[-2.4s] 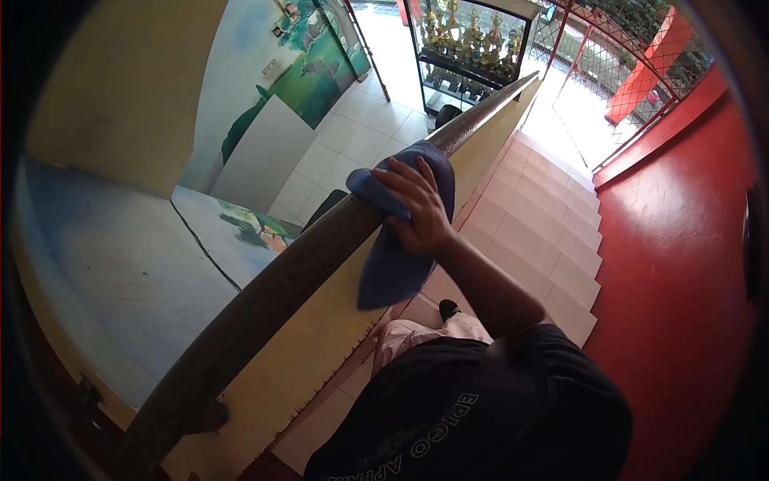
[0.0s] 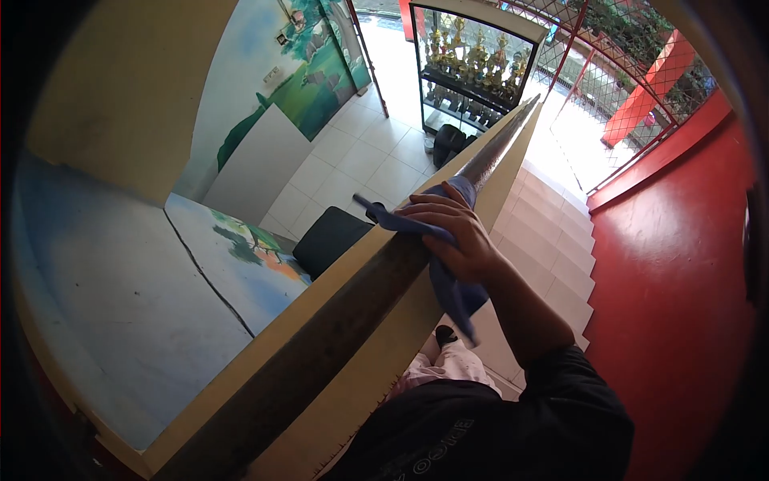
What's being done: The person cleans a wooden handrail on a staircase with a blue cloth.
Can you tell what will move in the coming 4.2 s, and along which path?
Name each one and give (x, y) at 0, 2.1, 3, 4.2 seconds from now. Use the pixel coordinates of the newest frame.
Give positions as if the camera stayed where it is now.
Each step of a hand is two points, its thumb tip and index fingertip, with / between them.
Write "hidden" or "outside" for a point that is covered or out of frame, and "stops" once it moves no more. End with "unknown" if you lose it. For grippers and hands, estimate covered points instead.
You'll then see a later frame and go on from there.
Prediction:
blue cloth: (445, 240) (419, 192) (410, 292) (284, 428)
right hand: (429, 231)/(411, 218) (427, 262)/(411, 244) (393, 328)/(379, 303) (336, 446)/(294, 430)

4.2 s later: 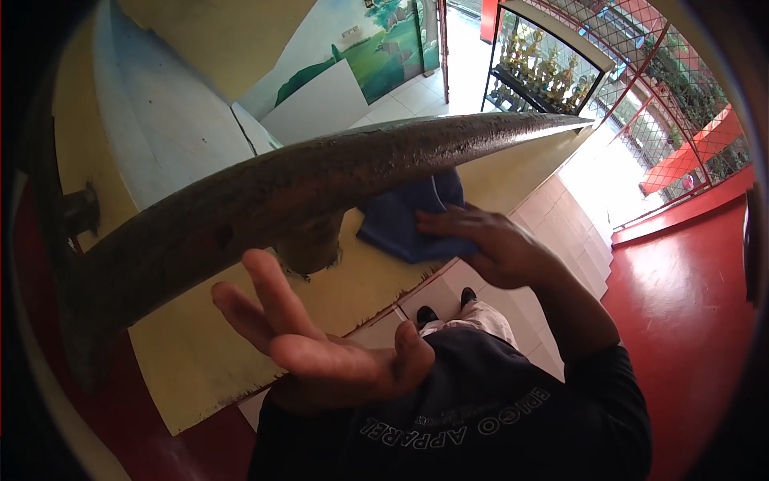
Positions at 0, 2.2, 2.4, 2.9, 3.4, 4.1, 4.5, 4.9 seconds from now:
blue cloth: (411, 219) (528, 90) (551, 89) (603, 92) (626, 147) (518, 123) (517, 127) (515, 117)
left hand: (413, 318)/(258, 340) (399, 248)/(292, 216) (395, 247)/(304, 218) (383, 261)/(294, 262) (376, 277)/(289, 305) (375, 274)/(327, 253) (413, 258)/(353, 203) (388, 257)/(338, 205)
right hand: (461, 251)/(425, 219) (554, 72)/(533, 72) (585, 69)/(567, 63) (648, 106)/(624, 74) (664, 161)/(646, 125) (560, 100)/(550, 89) (522, 114)/(506, 103) (494, 117)/(483, 105)

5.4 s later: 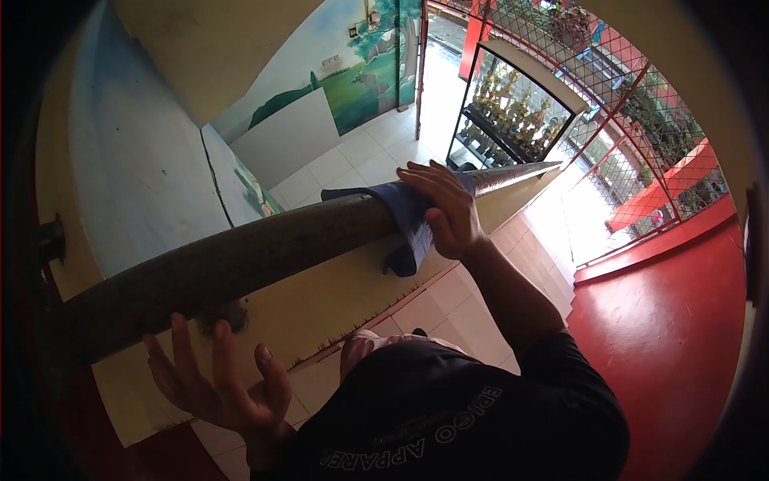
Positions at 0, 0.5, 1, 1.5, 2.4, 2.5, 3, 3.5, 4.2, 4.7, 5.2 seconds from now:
blue cloth: (408, 213) (402, 206) (396, 208) (405, 205) (417, 227) (412, 221) (412, 200) (415, 202) (410, 208) (399, 210) (415, 201)
left hand: (251, 349)/(214, 320) (249, 345)/(212, 316) (250, 346)/(215, 316) (301, 357)/(274, 333) (382, 269)/(365, 282) (372, 264)/(356, 275) (369, 281)/(346, 274) (394, 273)/(371, 246) (391, 267)/(353, 239) (415, 303)/(380, 271) (344, 240)/(332, 200)
right hand: (413, 224)/(407, 173) (395, 220)/(396, 168) (392, 253)/(375, 190) (401, 225)/(409, 177) (458, 217)/(488, 198) (438, 226)/(476, 203) (395, 244)/(393, 219) (417, 245)/(408, 234) (348, 181)/(372, 193) (385, 240)/(382, 178) (416, 250)/(427, 178)

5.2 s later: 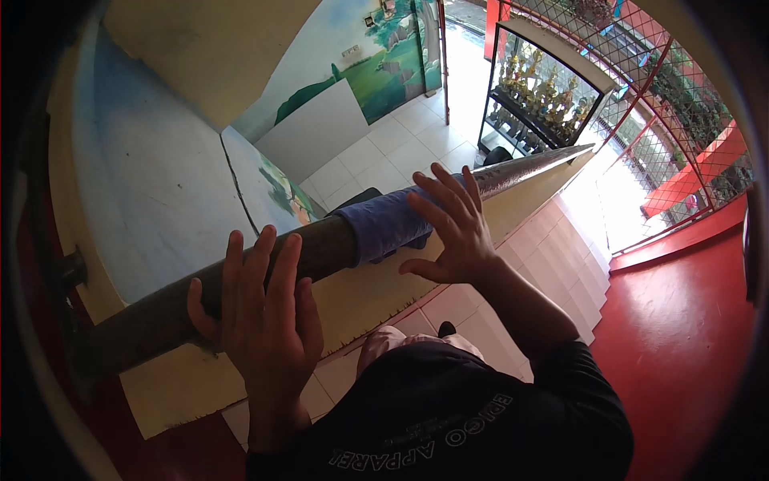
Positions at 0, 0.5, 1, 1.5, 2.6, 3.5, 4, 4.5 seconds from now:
blue cloth: (396, 220) (440, 200) (484, 178) (500, 168) (546, 198) (545, 204) (546, 213) (542, 218)
left hand: (303, 278)/(286, 240) (330, 274)/(292, 233) (330, 270)/(290, 225) (342, 266)/(307, 229) (342, 265)/(309, 230) (341, 268)/(314, 222) stops
right hand: (401, 271)/(407, 195) (396, 231)/(395, 195) (469, 187)/(463, 174) (531, 162)/(515, 154) (560, 189)/(547, 183) (586, 203)/(565, 182) (574, 221)/(563, 191) (570, 220)/(559, 193)

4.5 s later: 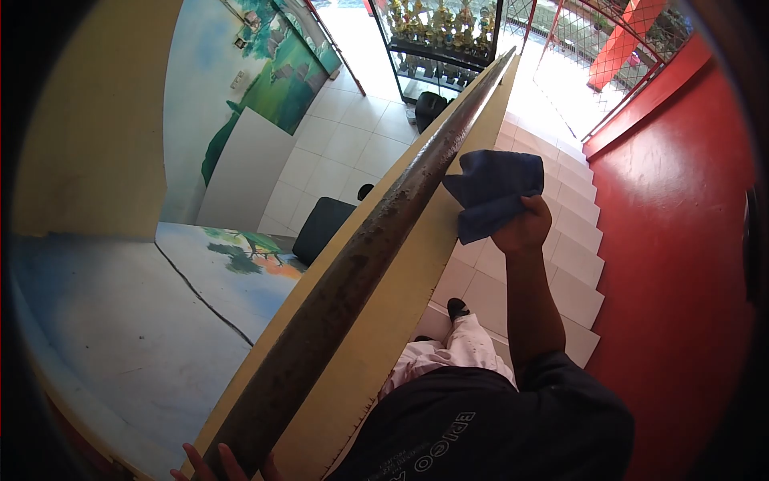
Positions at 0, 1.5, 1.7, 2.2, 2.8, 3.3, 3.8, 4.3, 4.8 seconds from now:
blue cloth: (495, 190) (378, 213) (400, 221) (400, 221) (400, 221) (397, 217) (400, 247) (397, 250) (395, 252)
left hand: (267, 454)/(215, 441) (264, 453)/(219, 439) (264, 453)/(218, 438) (264, 463)/(210, 443) (446, 461)/(411, 431) (422, 296)/(399, 268) (395, 305)/(381, 286) (409, 322)/(365, 300) (421, 340)/(370, 315)
right hand: (530, 198)/(503, 164) (332, 278)/(314, 261) (312, 312)/(303, 284) (569, 442)/(445, 424) outside outside (591, 447)/(599, 434) (600, 357)/(602, 349) (439, 311)/(429, 278)

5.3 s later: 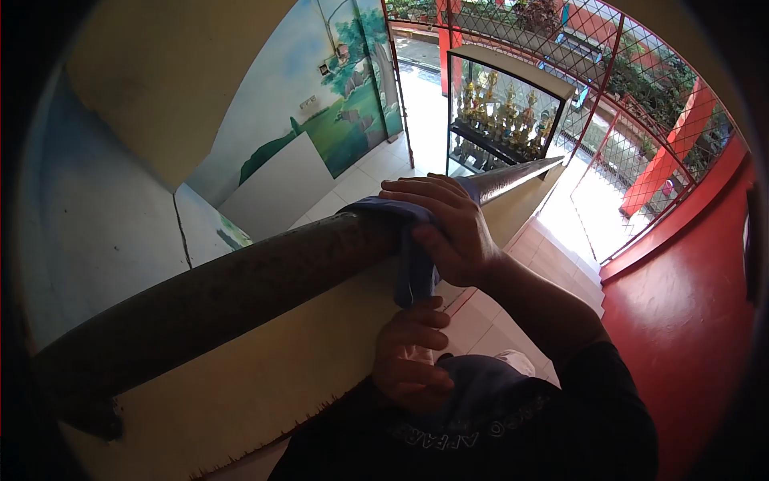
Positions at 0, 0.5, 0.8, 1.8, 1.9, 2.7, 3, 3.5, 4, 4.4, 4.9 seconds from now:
blue cloth: (415, 228) (467, 210) (442, 204) (449, 206) (448, 214) (543, 205) (558, 206) (514, 172) (514, 190) (571, 179) (518, 178)
left hand: (457, 392)/(440, 367) (445, 418)/(468, 384) (458, 410)/(479, 375) (495, 398)/(500, 356) (501, 391)/(501, 352) (448, 244)/(425, 200) (432, 236)/(404, 201) (431, 243)/(417, 201) (436, 240)/(423, 200) unknown
right hand: (406, 243)/(387, 195) (478, 193)/(469, 173) (451, 223)/(441, 191) (460, 231)/(452, 196) (469, 217)/(462, 187) (589, 191)/(569, 171) (591, 196)/(568, 182) (516, 182)/(511, 164) (535, 166)/(522, 167) (605, 171)/(590, 152) (531, 164)/(523, 159)

